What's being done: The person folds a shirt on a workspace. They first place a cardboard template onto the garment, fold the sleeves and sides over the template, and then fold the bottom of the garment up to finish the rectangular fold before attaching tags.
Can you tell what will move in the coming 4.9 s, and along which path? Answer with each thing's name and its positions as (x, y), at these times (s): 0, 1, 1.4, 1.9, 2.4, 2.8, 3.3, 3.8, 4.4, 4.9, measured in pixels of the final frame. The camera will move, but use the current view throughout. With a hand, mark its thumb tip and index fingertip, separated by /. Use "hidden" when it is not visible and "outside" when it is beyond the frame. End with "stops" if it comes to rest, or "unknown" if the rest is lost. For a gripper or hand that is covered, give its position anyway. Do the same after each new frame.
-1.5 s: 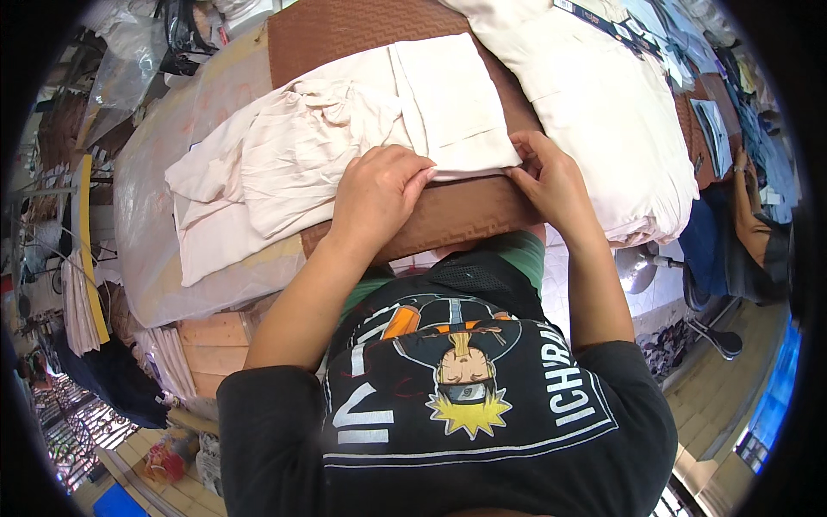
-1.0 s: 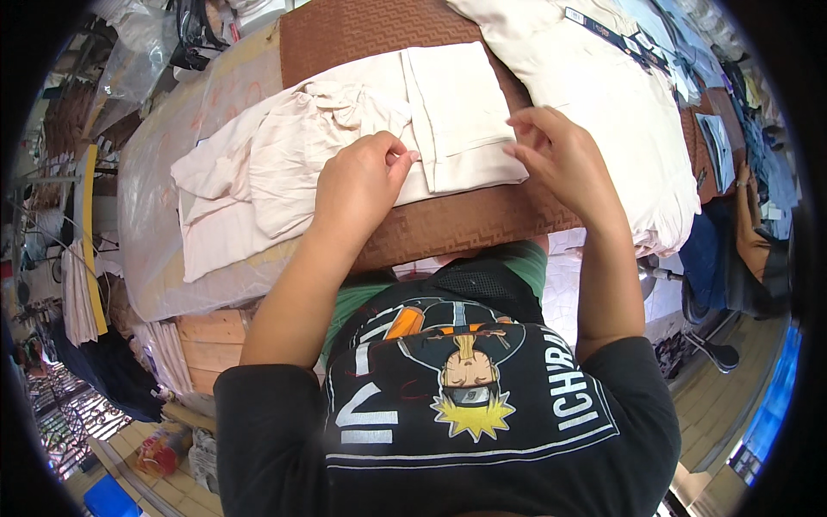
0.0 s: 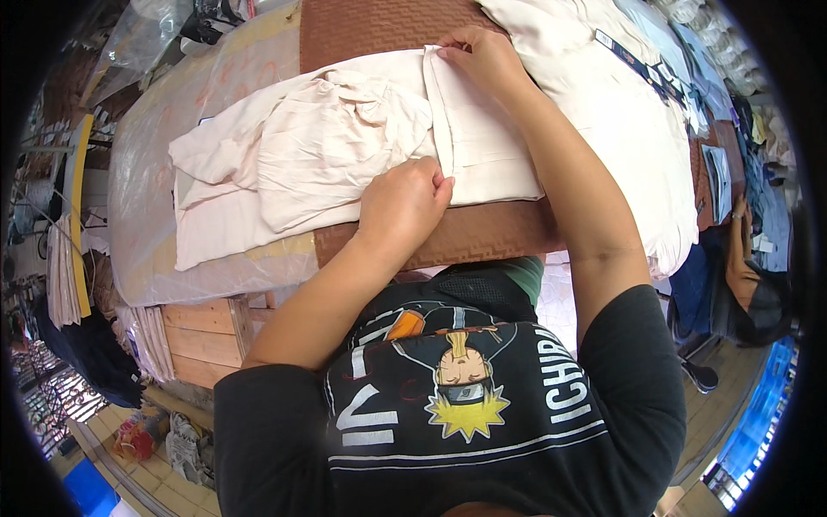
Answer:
cream button-front shirt: (355, 142) (369, 141) (349, 143) (354, 158) (321, 173) (291, 162) (292, 159) (269, 170) (281, 159) (287, 157)
left hand: (449, 181)/(431, 186) (522, 206)/(510, 140) (509, 162)/(486, 129) (513, 188)/(525, 179) (323, 185)/(384, 140) (212, 205)/(241, 181) (225, 209)/(226, 197) (212, 206)/(199, 195) (332, 173)/(333, 149) (321, 204)/(321, 196)
right hand: (442, 53)/(444, 44) (530, 170)/(541, 189) (540, 139)/(522, 87) (552, 95)/(530, 79) (489, 1)/outside (272, 80)/(279, 72) (274, 82)/(281, 75) (272, 66)/(277, 54) (388, 179)/(393, 163) (376, 195)/(384, 187)

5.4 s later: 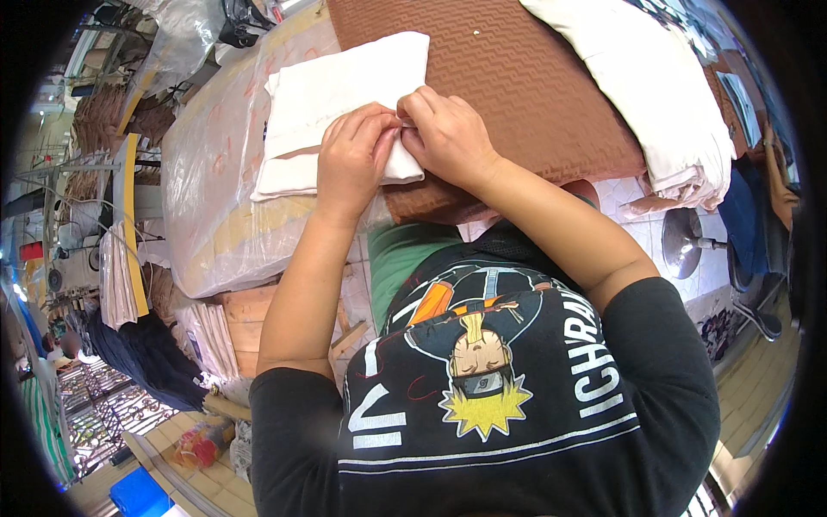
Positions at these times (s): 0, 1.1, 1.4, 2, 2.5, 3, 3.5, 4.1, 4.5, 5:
cream button-front shirt: (342, 106) (366, 117) (357, 118) (346, 130) (339, 124) (329, 128) (326, 131) (331, 127) (325, 133) (312, 122)
left hand: (393, 133)/(391, 122) (443, 54)/(420, 37) (409, 31)/(399, 28) (356, 65)/(342, 45) (320, 117)/(308, 104) (265, 192)/(265, 198) (261, 183)/(260, 181) (259, 143)/(268, 111) (268, 151)/(276, 127) (246, 154)/(252, 133)
right hand: (408, 130)/(413, 115) (430, 135)/(438, 125) (431, 132)/(439, 124) (400, 80)/(386, 49) (359, 113)/(349, 80) (297, 195)/(273, 161) (291, 188)/(275, 165) (297, 196)/(277, 186) (282, 192)/(270, 181) (283, 108)/(280, 113)

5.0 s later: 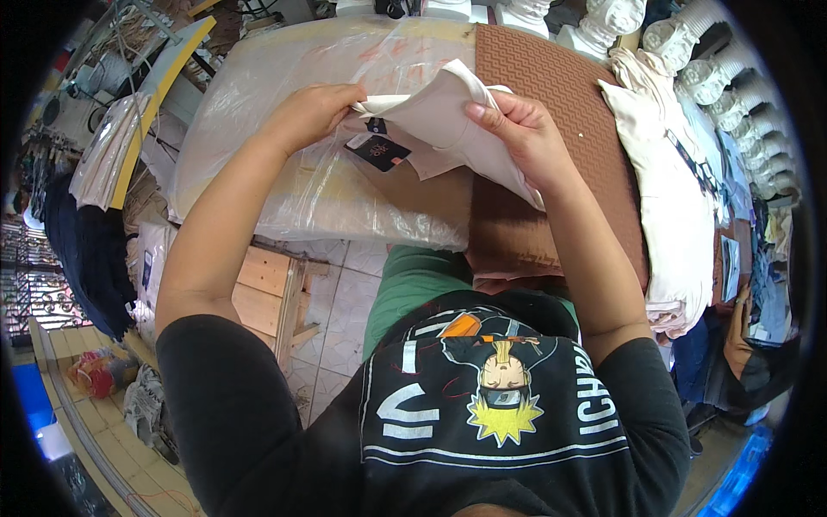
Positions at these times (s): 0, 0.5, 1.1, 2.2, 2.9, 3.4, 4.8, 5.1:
cream button-front shirt: (446, 129) (445, 149) (448, 165) (450, 172) (449, 169) (451, 169) (462, 174) (472, 173)
navy and white hang tag: (377, 150) (392, 179) hidden hidden hidden hidden hidden hidden
left hand: (343, 111)/(363, 96) (338, 152)/(366, 125) (374, 134)/(352, 135) (366, 153)/(377, 138) (350, 144)/(374, 140) (361, 134)/(375, 141) (370, 179)/(370, 147) (382, 175)/(391, 153)
right hand: (468, 108)/(450, 107) (461, 147)/(443, 141) (444, 225)/(422, 208) (453, 255)/(429, 237) (454, 250)/(434, 237) (453, 251)/(433, 237) (475, 241)/(460, 236) (498, 232)/(480, 225)

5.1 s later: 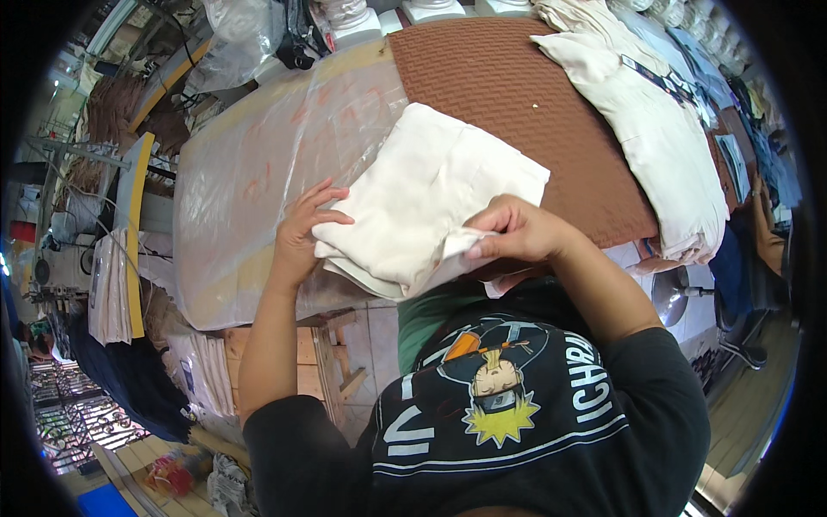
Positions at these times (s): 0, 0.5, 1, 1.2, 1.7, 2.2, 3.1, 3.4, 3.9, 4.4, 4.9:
cream button-front shirt: (433, 196) (530, 173) (513, 201) (513, 198) (511, 207) (522, 204) (519, 195) (510, 210) stops
navy and white hang tag: hidden (595, 243) (500, 186) (504, 186) (500, 192) (513, 173) stops
left hand: (349, 235)/(348, 212) (388, 47)/(381, 49) (453, 121)/(440, 122) (450, 110)/(440, 106) (453, 115)/(446, 112) (435, 122)/(414, 107) (477, 161)/(468, 135) (496, 119)/(488, 104) (500, 119)/(493, 111) (499, 118)/(492, 113) (547, 118)/(531, 110)
right hand: (471, 258)/(452, 255) (661, 41)/(612, 7) (561, 106)/(544, 108) (560, 103)/(548, 99) (555, 114)/(549, 111) (595, 138)/(595, 131) (559, 107)/(552, 96) (527, 113)/(523, 105) (528, 113)/(527, 108) (543, 93)/(539, 89) (566, 110)/(558, 102)

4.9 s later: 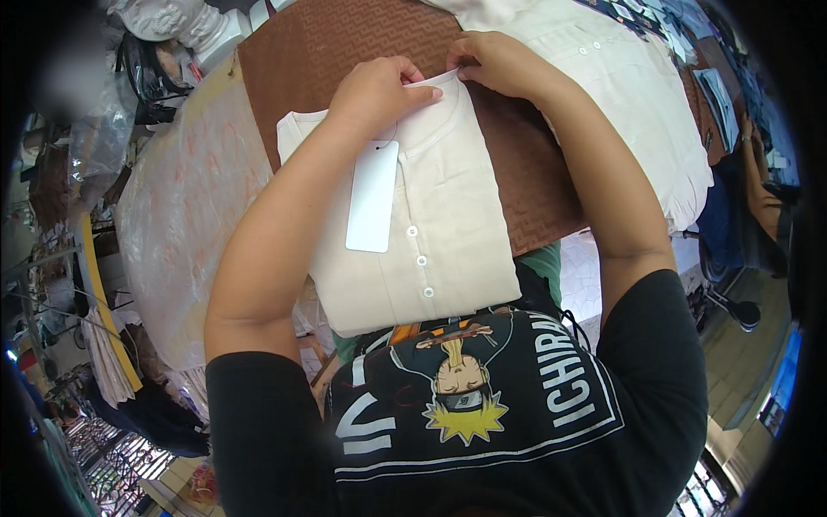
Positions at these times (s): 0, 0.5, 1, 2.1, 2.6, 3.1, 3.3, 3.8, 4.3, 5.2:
left hand: (431, 93)/(412, 85) (421, 88)/(413, 77) (446, 91)/(426, 76) (287, 133)/(282, 145) (288, 120)/(291, 121) (289, 101)/(293, 107) (289, 107)/(298, 110) (284, 119)/(269, 118) (297, 126)/(295, 130) (344, 250)/(367, 199)
right hand: (465, 70)/(453, 62) (435, 62)/(438, 63) (466, 70)/(472, 73) (475, 130)/(493, 141) (480, 123)/(496, 136) (479, 125)/(496, 134) (481, 127)/(496, 136) (479, 129)/(493, 138) (478, 127)/(494, 135) (521, 123)/(532, 118)

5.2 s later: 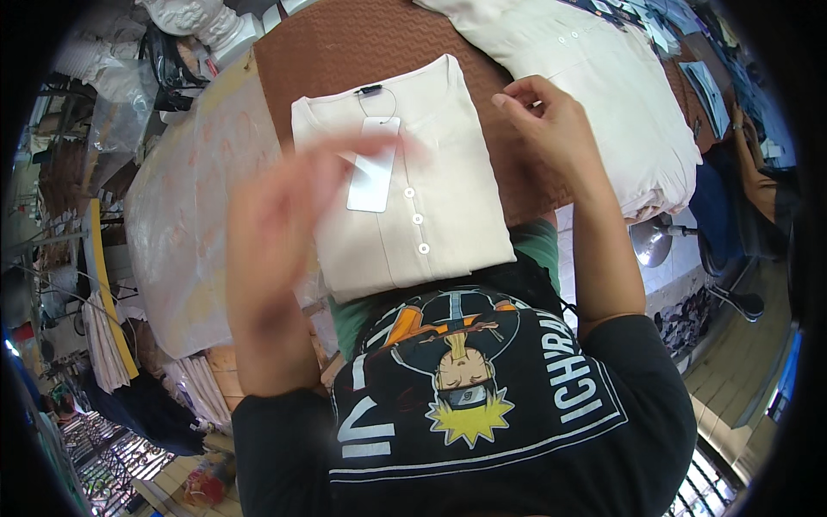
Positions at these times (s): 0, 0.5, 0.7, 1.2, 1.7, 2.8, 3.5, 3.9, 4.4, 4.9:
navy and white hang tag: (372, 165) (372, 165) (372, 165) (372, 165) (379, 149) (398, 170) (391, 166) (405, 135) (415, 157) (405, 158)
left hand: (340, 172)/(362, 142) outside (287, 246)/(287, 220) (331, 111)/(322, 86) (385, 177)/(362, 163) (372, 184)/(362, 201) (368, 87)/(361, 86) (364, 87)/(360, 89) (362, 89)/(361, 87) (389, 146)/(375, 148)
right hand: (502, 101)/(513, 99) (543, 152)/(542, 144) (527, 191)/(529, 187) (443, 96)/(439, 76) (439, 110)/(436, 89) (444, 87)/(441, 72) (394, 218)/(397, 156) (449, 139)/(441, 116) (459, 172)/(459, 158) (446, 167)/(448, 152)

